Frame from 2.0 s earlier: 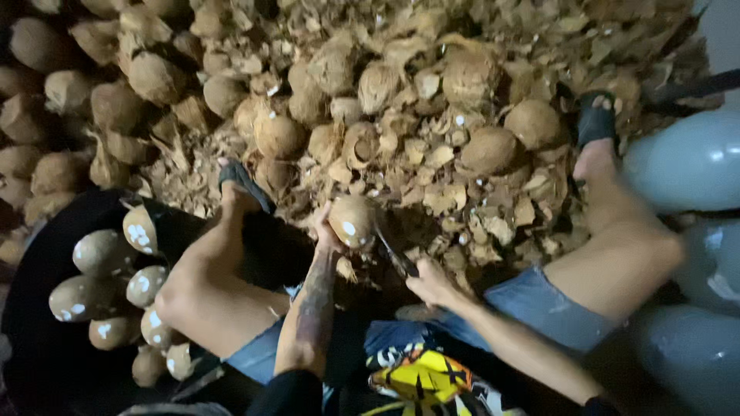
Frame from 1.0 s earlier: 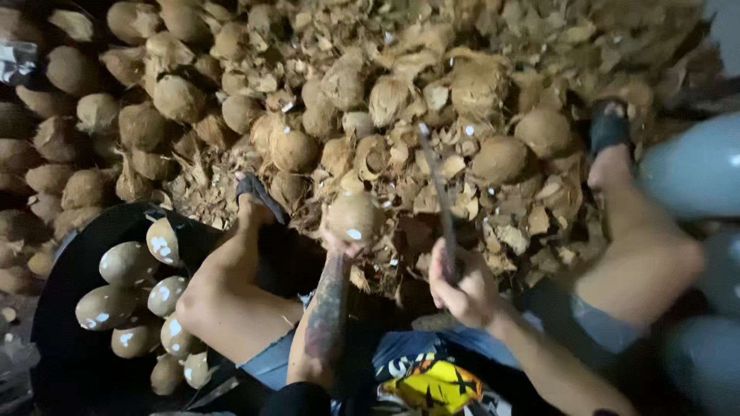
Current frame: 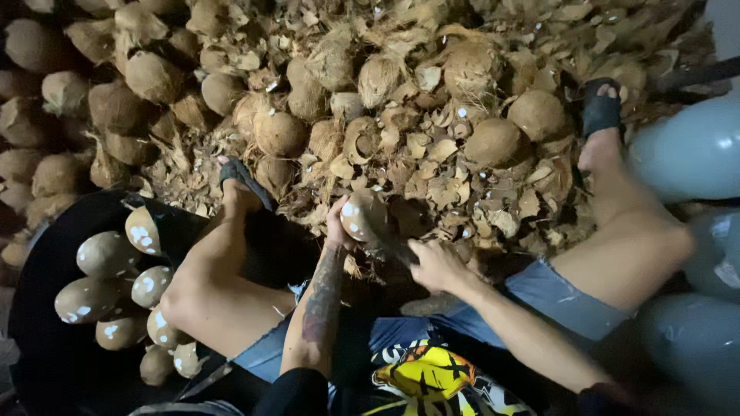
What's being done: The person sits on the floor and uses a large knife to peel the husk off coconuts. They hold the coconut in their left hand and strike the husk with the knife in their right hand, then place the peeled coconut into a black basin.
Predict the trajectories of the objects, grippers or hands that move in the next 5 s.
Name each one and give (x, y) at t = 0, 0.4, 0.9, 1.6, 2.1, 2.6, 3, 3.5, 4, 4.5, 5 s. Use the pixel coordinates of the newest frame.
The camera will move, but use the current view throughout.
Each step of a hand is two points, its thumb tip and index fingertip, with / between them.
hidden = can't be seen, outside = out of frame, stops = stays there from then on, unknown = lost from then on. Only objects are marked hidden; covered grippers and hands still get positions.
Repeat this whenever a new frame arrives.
large curved knife: (391, 244) (388, 270) (395, 233) (404, 235) (436, 202) (411, 232) (395, 268) (437, 228) (411, 212) (415, 221) (417, 215)
peeled coconut with white spots: (363, 215) (366, 207) (368, 208) (357, 202) (361, 216) (353, 206) (364, 216) (365, 223) (376, 227) (361, 223) (355, 221)
left hand: (349, 194)/(367, 200) (348, 190)/(364, 194) (356, 189)/(365, 194) (324, 183)/(347, 183) (334, 187)/(353, 188) (327, 192)/(350, 191) (340, 197)/(362, 202) (335, 196)/(363, 197) (352, 197)/(382, 199) (334, 199)/(359, 201) (327, 198)/(350, 199)
right hand: (416, 276)/(412, 259) (405, 298)/(410, 270) (415, 270)/(419, 263) (404, 265)/(416, 260) (436, 248)/(441, 253) (418, 271)/(423, 270) (422, 296)/(427, 280) (422, 268)/(437, 284) (427, 267)/(441, 276) (434, 272)/(438, 267) (433, 258)/(438, 256)

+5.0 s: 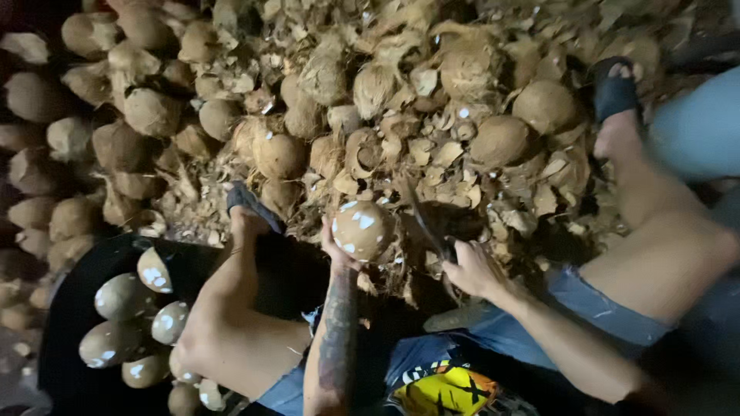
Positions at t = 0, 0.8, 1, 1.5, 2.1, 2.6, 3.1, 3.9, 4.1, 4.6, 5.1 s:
large curved knife: (424, 222) (411, 277) (402, 235) (429, 204) (422, 172) hidden hidden (357, 231) (357, 231) (469, 161) (472, 189)
peeled coconut with white spots: (362, 230) (354, 219) (352, 222) (346, 220) (342, 227) (324, 192) (417, 136) (110, 355) stops
left hand: (331, 212)/(354, 209) (332, 210)/(355, 202) (335, 210)/(357, 204) (330, 208)/(353, 201) (330, 203)/(348, 205) (343, 128)/(367, 122) (352, 59)/(370, 79) (127, 188)/(162, 187) (260, 147)/(275, 148) (480, 126)/(473, 131) (517, 152)/(489, 114)
right hand: (445, 265)/(450, 262) (432, 285)/(433, 261) (425, 274)/(429, 269) (447, 233)/(456, 224) (426, 204)/(440, 182) (392, 182)/(407, 113) (435, 171)/(395, 113) (308, 170)/(302, 163) (423, 126)/(421, 122) (485, 230)/(484, 223) (482, 229)/(479, 211)

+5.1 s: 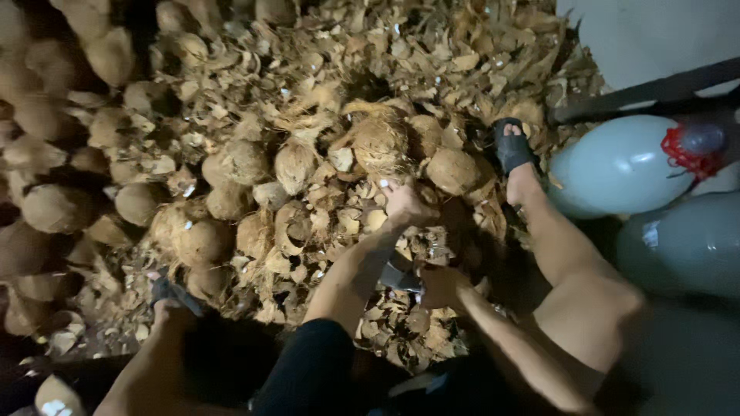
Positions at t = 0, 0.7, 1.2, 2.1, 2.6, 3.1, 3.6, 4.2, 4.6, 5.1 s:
large curved knife: (399, 277) (315, 390) (298, 384) (315, 364) (301, 394) (318, 362) outside (293, 401) outside outside
brown fibrous coconut: (419, 203) (297, 301) (317, 314) (354, 342) (328, 334) (299, 316) (299, 309) (299, 310) (303, 309) (311, 312)
left hand: (444, 218)/(414, 183) (261, 290)/(289, 280) (296, 301)/(313, 292) (377, 346)/(375, 313) (316, 330)/(332, 295) (260, 297)/(296, 289) (270, 299)/(288, 290) (278, 302)/(297, 291) (279, 304)/(299, 286) (290, 298)/(297, 284)
right hand: (427, 292)/(423, 272) (369, 373)/(378, 378) (371, 366)/(377, 373) (360, 320)/(372, 317) (374, 299)/(384, 295) (379, 333)/(389, 316) (347, 405)/(363, 409) (366, 378)/(370, 358) outside (354, 404)/(365, 401)

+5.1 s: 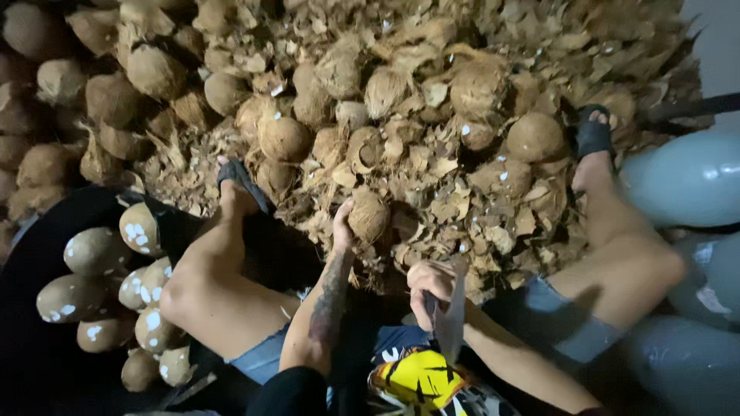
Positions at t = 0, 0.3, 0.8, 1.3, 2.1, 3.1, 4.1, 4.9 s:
large curved knife: (451, 318) (400, 234) (401, 239) (404, 257) (448, 246) (424, 208) (411, 222) (518, 314)
brown fibrous coconut: (368, 216) (363, 212) (363, 216) (362, 225) (360, 216) (363, 219) (345, 209) (344, 212)
left hand: (353, 198)/(358, 191) (345, 200)/(356, 196) (351, 207)/(358, 190) (348, 211)/(356, 200) (334, 193)/(353, 190) (343, 199)/(352, 200) (328, 195)/(348, 195) (318, 201)/(331, 191)
right hand: (400, 291)/(408, 293) (412, 280)/(424, 279) (413, 290)/(423, 302) (414, 283)/(421, 281) (444, 277)/(429, 275) (412, 286)/(415, 277) (422, 274)/(434, 287) (415, 285)/(423, 290)

